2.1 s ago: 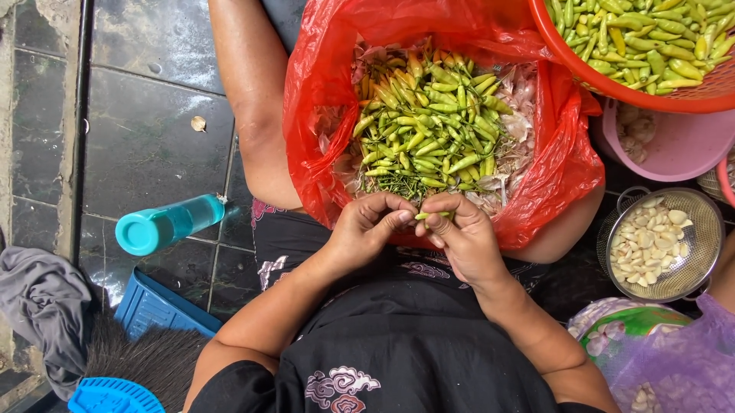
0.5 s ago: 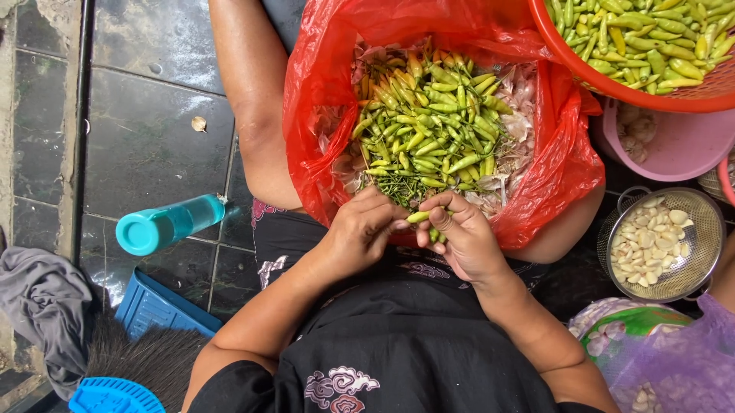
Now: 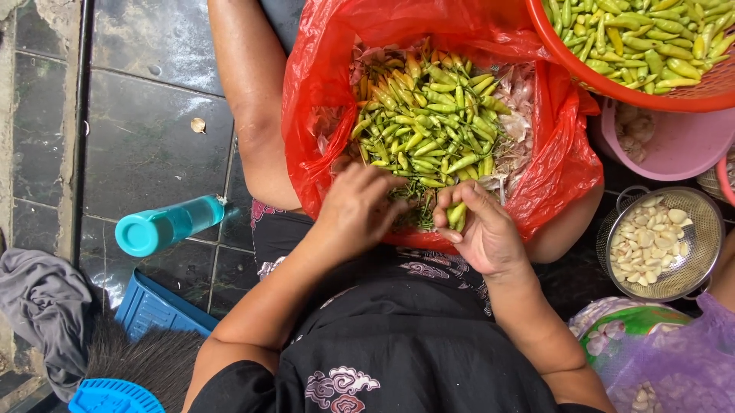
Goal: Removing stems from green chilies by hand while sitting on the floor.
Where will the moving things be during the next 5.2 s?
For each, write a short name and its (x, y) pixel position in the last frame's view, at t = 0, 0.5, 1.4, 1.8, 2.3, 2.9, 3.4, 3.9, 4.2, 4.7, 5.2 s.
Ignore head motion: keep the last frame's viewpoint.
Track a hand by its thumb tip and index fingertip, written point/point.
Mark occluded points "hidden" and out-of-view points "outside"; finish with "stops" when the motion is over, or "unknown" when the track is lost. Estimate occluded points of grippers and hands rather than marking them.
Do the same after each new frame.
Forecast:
bunch of green chilies: (457, 216) (445, 218) (465, 227) (446, 231) (444, 225) (458, 222) (467, 222) (463, 222) (464, 225) (454, 213) (450, 219)
left hand: (405, 202)/(404, 182) (390, 169)/(386, 164) (365, 177)/(367, 167) (386, 186)/(385, 184) (417, 214)/(413, 205) (412, 212)/(412, 209) (433, 157)/(428, 148) (438, 152)/(435, 141) (435, 161)/(433, 132) (429, 205)/(429, 192) (418, 208)/(418, 208)
right hand: (469, 187)/(458, 196) (457, 193)/(441, 194) (459, 194)/(453, 206) (437, 207)/(429, 208) (429, 212)/(429, 204) (446, 207)/(444, 203) (476, 195)/(459, 201) (466, 196)/(453, 199) (467, 199)/(455, 201) (444, 205)/(446, 199) (440, 213)/(441, 206)

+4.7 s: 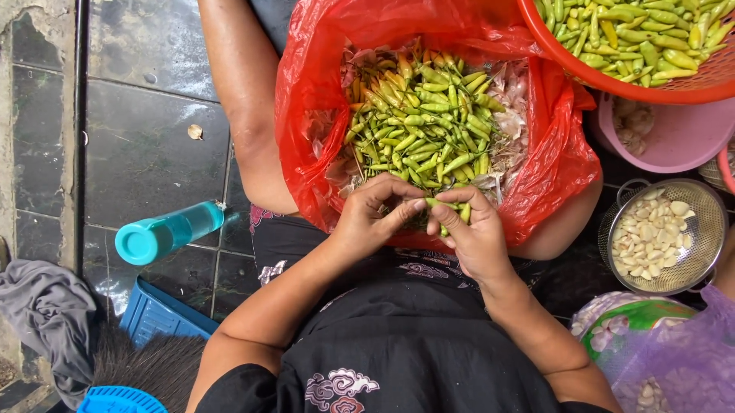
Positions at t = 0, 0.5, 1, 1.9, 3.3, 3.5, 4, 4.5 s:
bunch of green chilies: (450, 215) (446, 221) (472, 217) (449, 216) (456, 207) (452, 214) (471, 222) (463, 222)
left hand: (424, 207)/(423, 195) (413, 211)/(414, 210) (392, 167)/(394, 159) (425, 220)/(421, 203) (427, 205)/(417, 197) (426, 213)/(417, 211) (413, 191)/(418, 183) (416, 190)/(410, 188)
right hand: (440, 207)/(441, 201) (435, 215)/(436, 208) (482, 194)/(468, 197) (433, 211)/(432, 204) (443, 209)/(441, 192) (439, 207)/(435, 202) (483, 191)/(471, 196) (458, 199)/(453, 191)

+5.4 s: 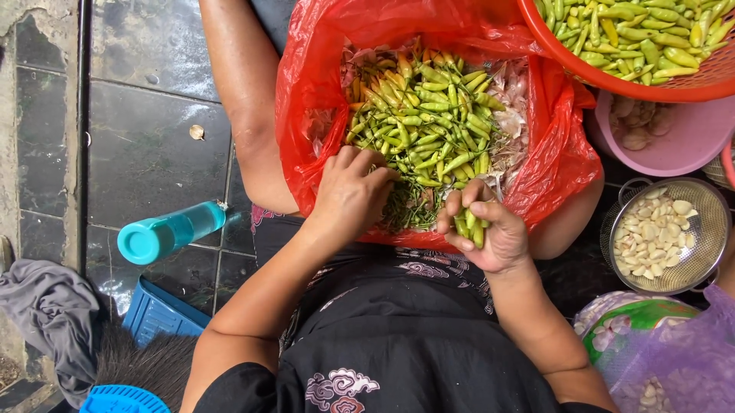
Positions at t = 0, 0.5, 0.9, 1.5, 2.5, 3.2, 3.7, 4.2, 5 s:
bunch of green chilies: (471, 226) (460, 221) (452, 219) (478, 230) (458, 215) (472, 224) (475, 216) (459, 219) (456, 224)
left hand: (391, 183)/(395, 175) (406, 196)/(401, 189) (418, 205)/(417, 204) (402, 176)/(399, 176) (421, 208)/(417, 201) (422, 211)/(422, 209) (437, 167)/(436, 161) (437, 194)/(432, 188) (421, 199)/(417, 210)
right hand: (475, 206)/(471, 201) (442, 207)/(439, 198) (425, 217)/(429, 207) (469, 226)/(469, 214) (438, 206)/(435, 199) (467, 196)/(461, 198) (497, 181)/(466, 187) (448, 203)/(441, 196) (437, 216)/(435, 212)

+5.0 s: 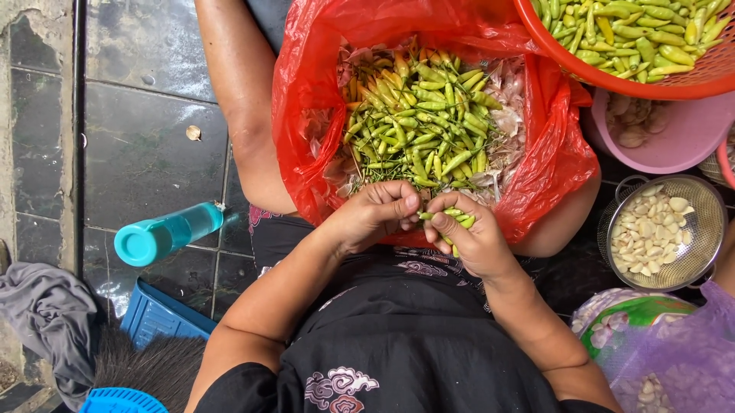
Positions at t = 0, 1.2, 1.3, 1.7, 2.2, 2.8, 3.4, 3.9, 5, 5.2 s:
bunch of green chilies: (454, 223) (467, 213) (468, 212) (463, 220) (455, 208) (473, 215) hidden hidden hidden hidden
left hand: (418, 197)/(414, 209) (381, 142)/(379, 130) (375, 149)/(363, 148) (389, 156)/(371, 162) (418, 204)/(412, 201) (424, 219)/(421, 213) (385, 180)/(383, 171) (353, 146)/(352, 126) (403, 205)/(401, 214) (407, 204)/(404, 214)
right hand: (435, 214)/(432, 210) (476, 172)/(452, 184) (476, 173)/(455, 188) (460, 182)/(446, 191) (441, 198)/(433, 193) (471, 177)/(457, 191) (678, 5)/outside (609, 116)/(637, 83) (414, 218)/(413, 210) (430, 213)/(424, 207)

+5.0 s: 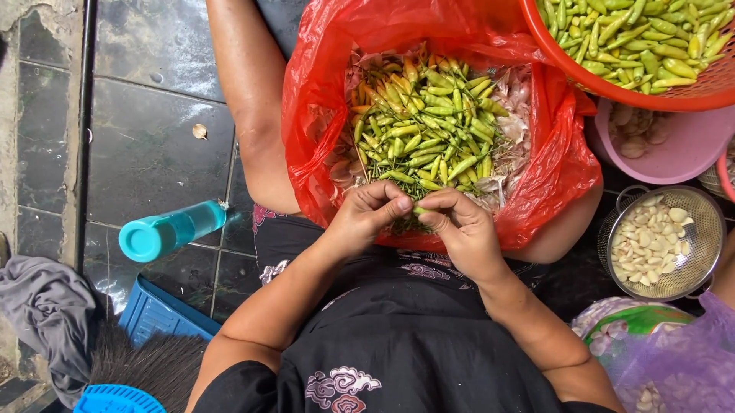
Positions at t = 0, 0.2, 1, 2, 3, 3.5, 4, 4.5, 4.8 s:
bunch of green chilies: (420, 210) (429, 211) (462, 210) (478, 211) (452, 201) (456, 210) (480, 215) (454, 202) (448, 204)
left hand: (409, 201)/(407, 210) (413, 200)/(409, 210) (418, 185)/(409, 179) (419, 183)/(422, 179) (438, 203)/(431, 199) (432, 212)/(428, 212) (418, 168)/(415, 166) (421, 193)/(409, 194) (424, 201)/(414, 205)
right hand: (419, 214)/(419, 206) (435, 210)/(429, 204) (468, 201)/(466, 192) (497, 191)/(482, 189) (456, 196)/(453, 190) (466, 194)/(455, 201) (488, 184)/(474, 198) (439, 198)/(439, 192) (442, 197)/(438, 195)

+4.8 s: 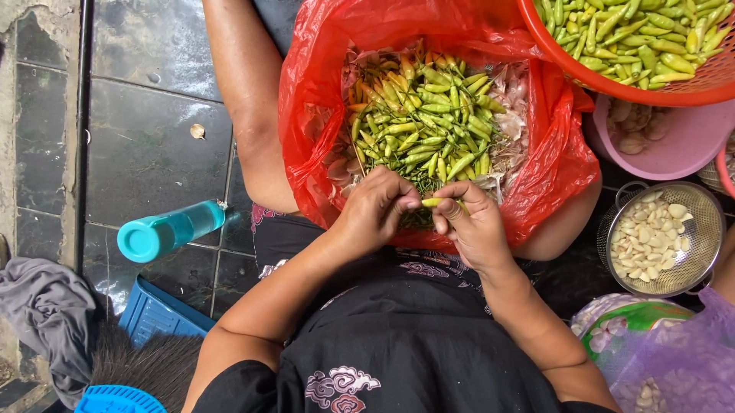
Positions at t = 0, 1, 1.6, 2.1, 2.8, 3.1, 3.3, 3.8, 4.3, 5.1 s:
bunch of green chilies: (446, 204) (468, 209) (442, 208) (437, 216) (470, 206) (466, 208) (458, 212) (450, 206) (466, 208) (450, 205)
left hand: (421, 202)/(411, 205) (383, 152)/(363, 157) (399, 204)/(397, 199) (414, 218)/(411, 217) (406, 161)/(396, 144) (400, 146)/(397, 142) (407, 166)/(405, 160) (416, 211)/(416, 210) (412, 196)/(418, 175) (423, 200)/(419, 199)
right hand: (440, 198)/(436, 195) (475, 183)/(462, 190) (433, 193)/(427, 184) (435, 193)/(426, 199) (473, 184)/(461, 184) (466, 186)/(457, 187) (455, 187)/(447, 186) (437, 202)/(430, 197) (469, 191)/(462, 184) (439, 202)/(439, 196)

